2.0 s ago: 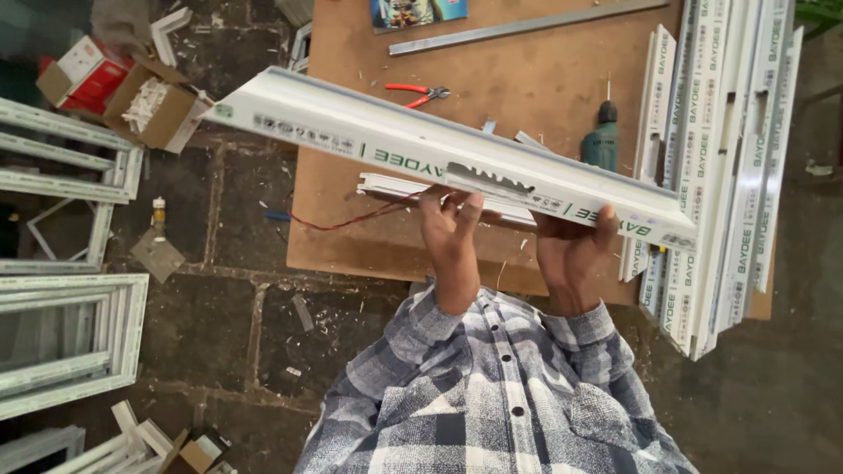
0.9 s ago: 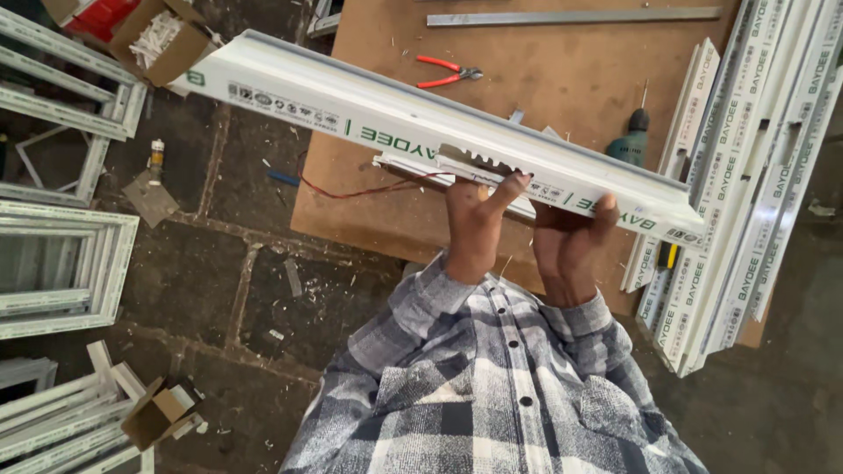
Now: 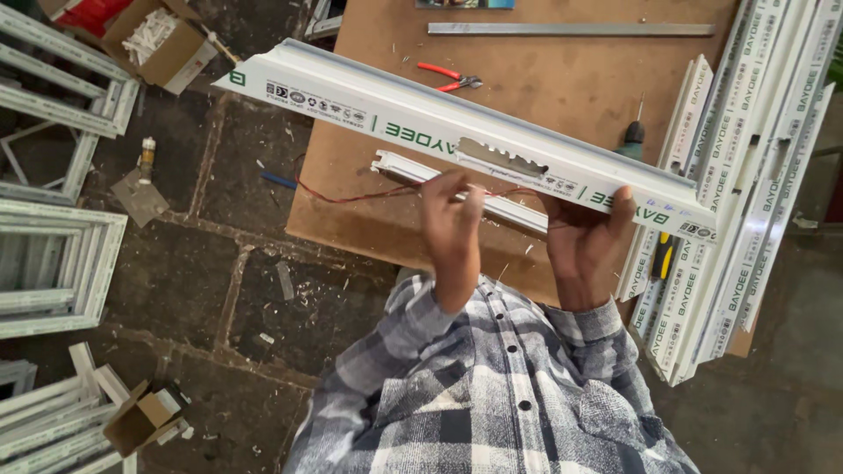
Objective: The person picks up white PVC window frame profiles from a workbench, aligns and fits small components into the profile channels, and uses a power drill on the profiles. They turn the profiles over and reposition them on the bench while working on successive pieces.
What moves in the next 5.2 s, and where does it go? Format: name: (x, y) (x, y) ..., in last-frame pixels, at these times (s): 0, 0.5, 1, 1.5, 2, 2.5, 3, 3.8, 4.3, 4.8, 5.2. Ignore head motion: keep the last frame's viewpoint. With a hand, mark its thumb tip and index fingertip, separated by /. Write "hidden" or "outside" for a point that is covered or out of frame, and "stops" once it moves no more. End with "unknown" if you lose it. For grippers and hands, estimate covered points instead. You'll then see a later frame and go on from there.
white PVC profile with cut slot: (468, 142) (455, 171) (454, 178) (452, 178) (487, 181) (500, 180) (511, 181) (518, 189) (525, 191) (540, 195) (512, 259)
left hand: (477, 193)/(464, 177) (539, 212)/(519, 185) (541, 215)/(537, 193) (557, 221)/(553, 198) (594, 232)/(577, 197) (631, 231)/(633, 204) (617, 239)/(631, 203) (600, 247)/(616, 213) (582, 242)/(608, 218) (551, 256)/(565, 231) (435, 240)/(457, 213)
right hand: (632, 193)/(599, 164) (643, 194)/(601, 172) (646, 203)/(605, 174) (648, 209)/(614, 179) (712, 214)/(673, 175) (773, 207)/(724, 167) (772, 215)/(729, 174) (750, 234)/(711, 188) (744, 244)/(707, 197) (701, 259)/(675, 214) (579, 288)/(575, 275)

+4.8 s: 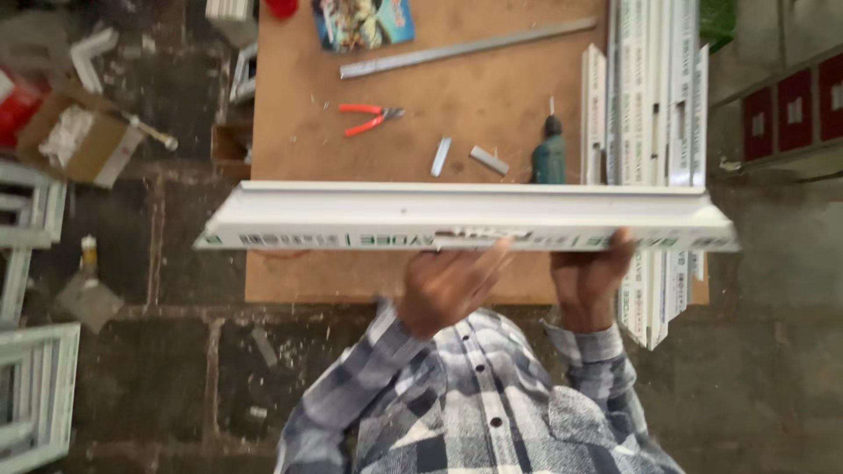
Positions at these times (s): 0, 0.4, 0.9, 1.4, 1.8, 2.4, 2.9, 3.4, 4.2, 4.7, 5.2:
white PVC profile with cut slot: (468, 219) (470, 274) (444, 285) (427, 268) stops
teal corded power drill: (549, 158) (549, 158) (549, 158) (549, 158) (520, 150) (536, 142) (591, 211) (490, 313) (494, 342) (464, 310) (493, 324)
left hand: (495, 269)/(498, 246) (397, 273)/(411, 241) (403, 291)/(412, 271) (398, 263)/(395, 252) (324, 139)/(314, 137) (304, 135)/(301, 130) (296, 135)/(296, 130) (290, 160)/(293, 157) (326, 192)/(326, 189) (340, 201)/(336, 197) (381, 197)/(384, 195)
right hand: (626, 236)/(597, 199) (542, 281)/(536, 269) (513, 299)/(495, 288) (556, 229)/(548, 226) (561, 171)/(543, 173) (556, 157)/(538, 153) (576, 251)/(568, 229) (535, 345)/(523, 313) (543, 415)/(537, 362) (526, 382)/(515, 331) (544, 389)/(534, 330)

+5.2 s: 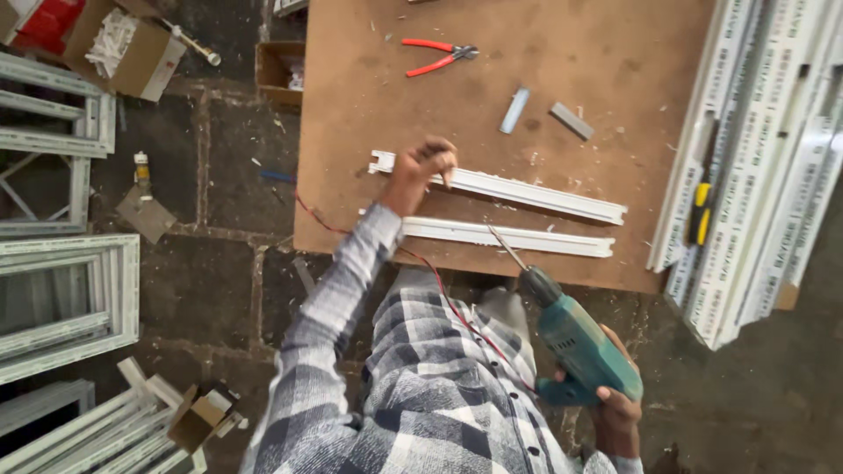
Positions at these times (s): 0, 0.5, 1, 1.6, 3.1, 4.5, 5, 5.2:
teal corded power drill: (585, 349) (636, 362) (600, 389) (587, 353) (588, 269) (571, 261) (554, 272) (577, 269)
left hand: (448, 158)/(451, 155) (507, 262)/(516, 263) (473, 285)/(480, 288) (528, 243)/(542, 250) (601, 231)/(603, 251) (561, 256)/(562, 250) (496, 276)/(508, 253) (516, 265)/(528, 242)
right hand: (604, 392)/(598, 324) (660, 405)/(643, 332) (612, 433)/(612, 366) (595, 390)/(603, 335) (586, 291)/(593, 268) (588, 289)/(579, 243) (570, 300)/(573, 253) (595, 291)/(601, 252)

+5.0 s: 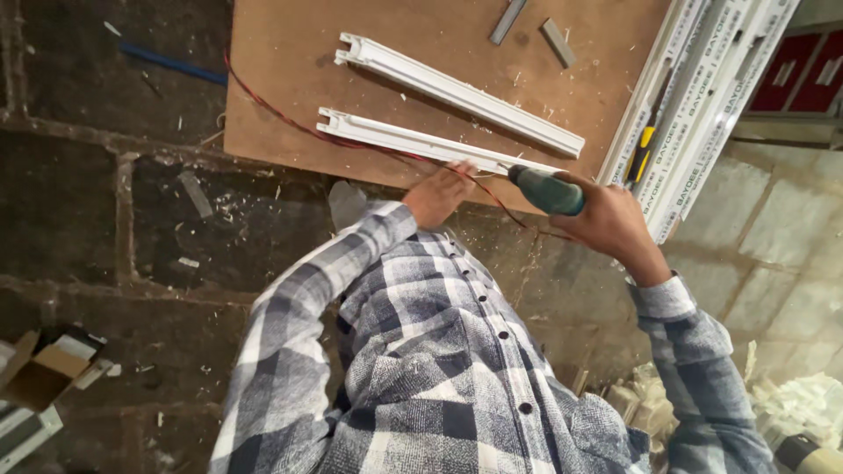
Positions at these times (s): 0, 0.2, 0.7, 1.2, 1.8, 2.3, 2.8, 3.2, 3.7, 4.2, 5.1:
white PVC profile with cut slot: (441, 150) (442, 150) (444, 152) (439, 153) (467, 177) (664, 134) (666, 121) hidden hidden hidden hidden
white PVC profile with notched ends: (461, 95) (461, 95) (461, 95) (461, 95) (461, 95) (461, 95) (461, 95) (458, 99) (468, 167) (574, 207) (443, 144)
teal corded power drill: (551, 192) (575, 190) (569, 109) (483, 13) stops
left hand: (457, 199)/(472, 176) (476, 189)/(491, 166) (489, 184)/(505, 172) (442, 183)/(448, 168) (420, 161)/(429, 162) (495, 150)/(489, 146) (469, 178)/(457, 170) (470, 182)/(455, 190) (432, 121)/(396, 96) (447, 27)/(429, 14) (397, 169)/(402, 144)
right hand: (556, 221)/(562, 176) (582, 212)/(586, 176) (602, 99)/(564, 98) (524, 75)/(499, 88) (549, 222)/(548, 195) (626, 227)/(636, 214) (633, 187)/(640, 193) (542, 162)/(569, 125) (524, 234)/(531, 209) (572, 274)/(584, 261) (563, 30)/(570, 22)

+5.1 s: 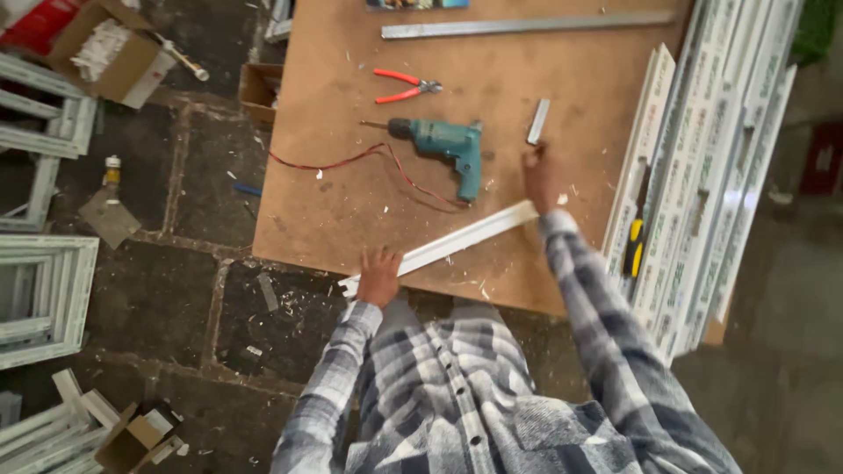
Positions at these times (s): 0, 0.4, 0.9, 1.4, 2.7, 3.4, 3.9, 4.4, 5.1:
white PVC profile with notched ends: (445, 246) (408, 237) (395, 240) (382, 225) (325, 189) (331, 195) (326, 191) (323, 191) (315, 191)
short grey metal insert: (539, 121) (525, 128) (500, 239) (474, 239) (419, 274) (391, 277) (384, 269) hidden hidden
left hand: (397, 268)/(402, 247) (343, 233)/(321, 219) (473, 249)/(478, 256) (459, 244)/(452, 243) (363, 221)/(374, 225) (356, 217)/(375, 221) (355, 220)/(375, 221) (357, 224)/(372, 223) (349, 224)/(366, 226)
right hand: (526, 147)/(535, 140) (516, 139)/(532, 141) (503, 249)/(508, 241) (480, 242)/(476, 240) (439, 285)/(443, 266) (421, 284)/(417, 261) (406, 264)/(407, 234) (392, 268)/(390, 241) (381, 308)/(377, 271)

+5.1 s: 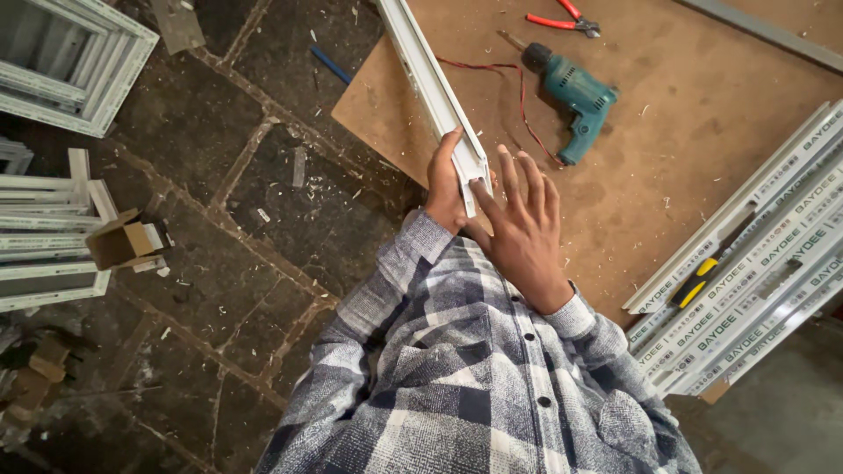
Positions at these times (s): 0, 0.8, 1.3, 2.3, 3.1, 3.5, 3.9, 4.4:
white PVC profile with notched ends: (428, 82) (376, 99) (348, 85) (348, 89) (408, 103) (406, 106) (375, 140) (407, 141)
left hand: (456, 128)/(468, 139) (367, 163)/(392, 180) (356, 145)/(392, 150) (395, 142)/(430, 154) (415, 96)/(444, 103) (405, 115)/(436, 115) (365, 175)/(382, 181) (412, 175)/(422, 188)
right hand: (461, 221)/(476, 183) (555, 184)/(561, 175) (560, 222)/(564, 217) (496, 211)/(496, 202) (435, 159)/(469, 109) (424, 165)/(457, 121) (644, 236)/(669, 230) (659, 155)/(663, 175)

